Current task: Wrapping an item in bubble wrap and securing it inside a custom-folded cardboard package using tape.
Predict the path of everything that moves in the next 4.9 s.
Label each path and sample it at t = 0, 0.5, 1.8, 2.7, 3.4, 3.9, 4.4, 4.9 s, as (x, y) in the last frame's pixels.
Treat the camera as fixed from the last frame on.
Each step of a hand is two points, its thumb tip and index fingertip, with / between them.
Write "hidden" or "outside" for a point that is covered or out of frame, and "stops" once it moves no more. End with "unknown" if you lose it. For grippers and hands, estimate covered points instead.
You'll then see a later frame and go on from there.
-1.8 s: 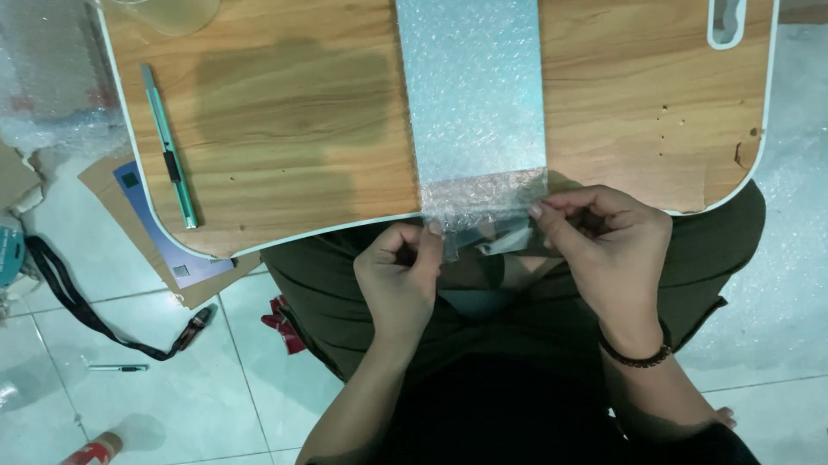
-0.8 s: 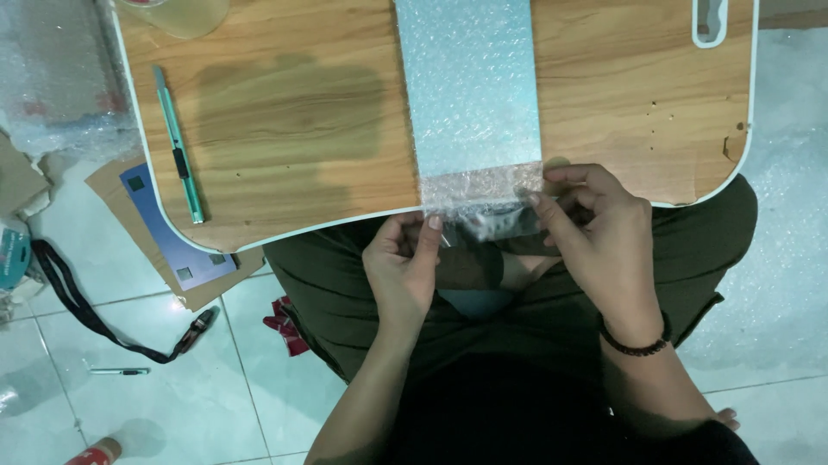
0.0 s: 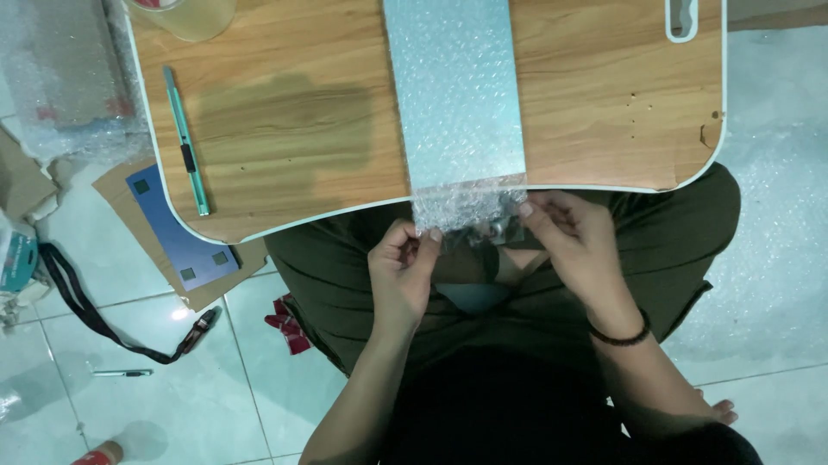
bubble-wrapped flat blue and white item: (458, 110) (458, 117) (456, 102) (412, 137) (469, 117) (471, 114) stops
left hand: (439, 235)/(442, 246) (441, 254)/(445, 268) (460, 214)/(471, 173) (395, 207)/(388, 161) (401, 209)/(399, 158) (436, 231)/(443, 213) (458, 244)/(462, 240) (459, 243)/(464, 235)
right hand: (526, 207)/(524, 208) (499, 224)/(499, 222) (507, 195)/(496, 199) (559, 194)/(527, 165) (546, 199)/(543, 188) (537, 216)/(535, 198) (541, 244)/(538, 233) (533, 233)/(533, 229)

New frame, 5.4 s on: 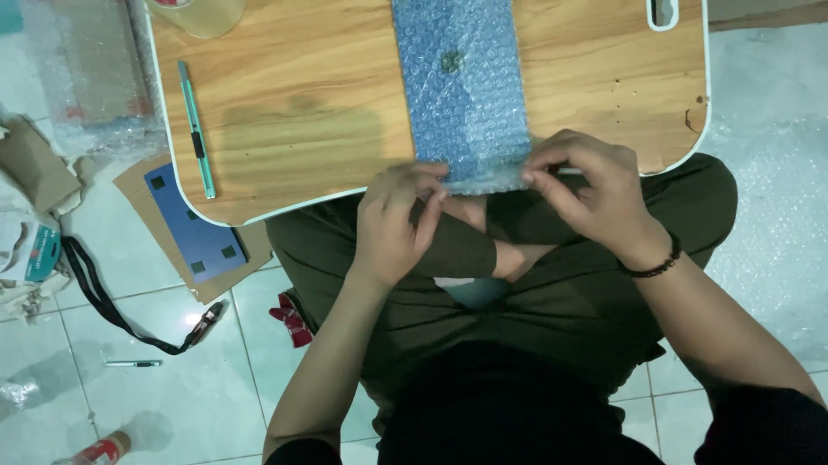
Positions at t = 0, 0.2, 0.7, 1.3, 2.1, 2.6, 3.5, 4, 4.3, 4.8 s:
bubble-wrapped flat blue and white item: (462, 85) (459, 85) (458, 87) (456, 86) (456, 84) (456, 83) (457, 61) stops
left hand: (446, 190)/(444, 186) (435, 171)/(435, 169) (438, 153)/(426, 162) (434, 149)/(418, 157) (440, 145)/(418, 157) (435, 146)/(397, 131) (473, 183)/(472, 118) (468, 167)/(468, 120) (475, 167)/(476, 117) (483, 170)/(486, 113)
right hand: (526, 170)/(526, 166) (516, 161)/(518, 157) (505, 142)/(514, 143) (500, 141)/(513, 140) (499, 137)/(512, 136) (495, 140)/(528, 81) (482, 179)/(478, 119) (483, 179)/(480, 119) (490, 174)/(498, 115) (491, 183)/(512, 112)

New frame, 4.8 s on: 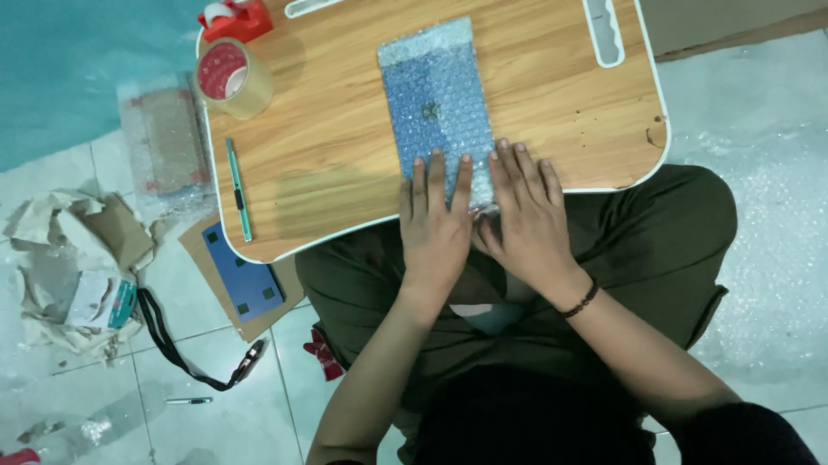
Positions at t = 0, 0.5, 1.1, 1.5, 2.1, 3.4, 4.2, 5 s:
bubble-wrapped flat blue and white item: (439, 120) (425, 119) (450, 134) (449, 131) (441, 136) (445, 136) (448, 127) (451, 124)
left hand: (476, 204)/(468, 156) (324, 181)/(323, 152) (376, 147)/(337, 115) (380, 143)/(360, 114) (370, 142)/(361, 115) (407, 127)/(383, 113) (421, 124)/(410, 105) (428, 98)/(421, 74)
right hand: (484, 215)/(489, 152) (537, 226)/(548, 180) (530, 114)/(547, 59) (514, 107)/(504, 65) (488, 121)/(491, 79) (471, 124)/(484, 87) (468, 116)/(452, 90) (466, 117)/(455, 87)

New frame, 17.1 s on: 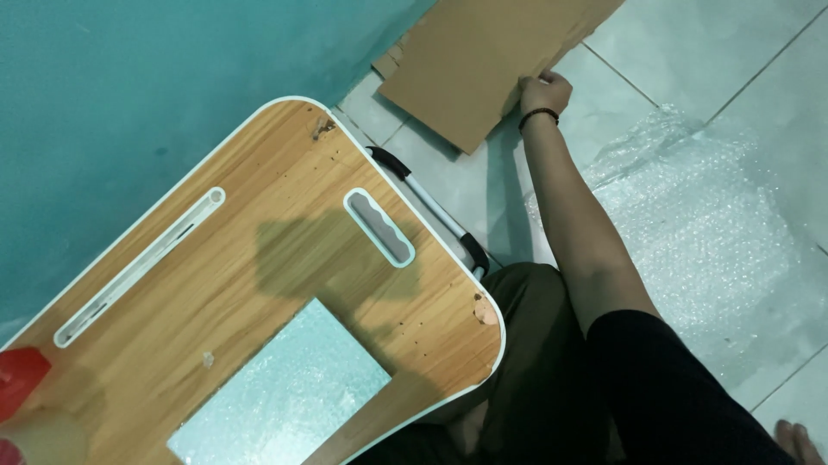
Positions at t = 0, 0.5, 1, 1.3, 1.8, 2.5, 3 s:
bubble-wrapped flat blue and white item: (281, 398) (281, 398) (281, 398) (281, 398) (281, 398) (291, 385) (426, 309)
creased brown cardboard sheet: (492, 54) (587, 5) (602, 75) (466, 195) (388, 259) (251, 455) (197, 432)
right hand: (530, 81)/(539, 76) (606, 69)/(616, 61) (645, 112)/(619, 99) (562, 164)/(537, 154) (469, 220)/(464, 226) (354, 417)/(260, 351) (477, 327)/(492, 274)

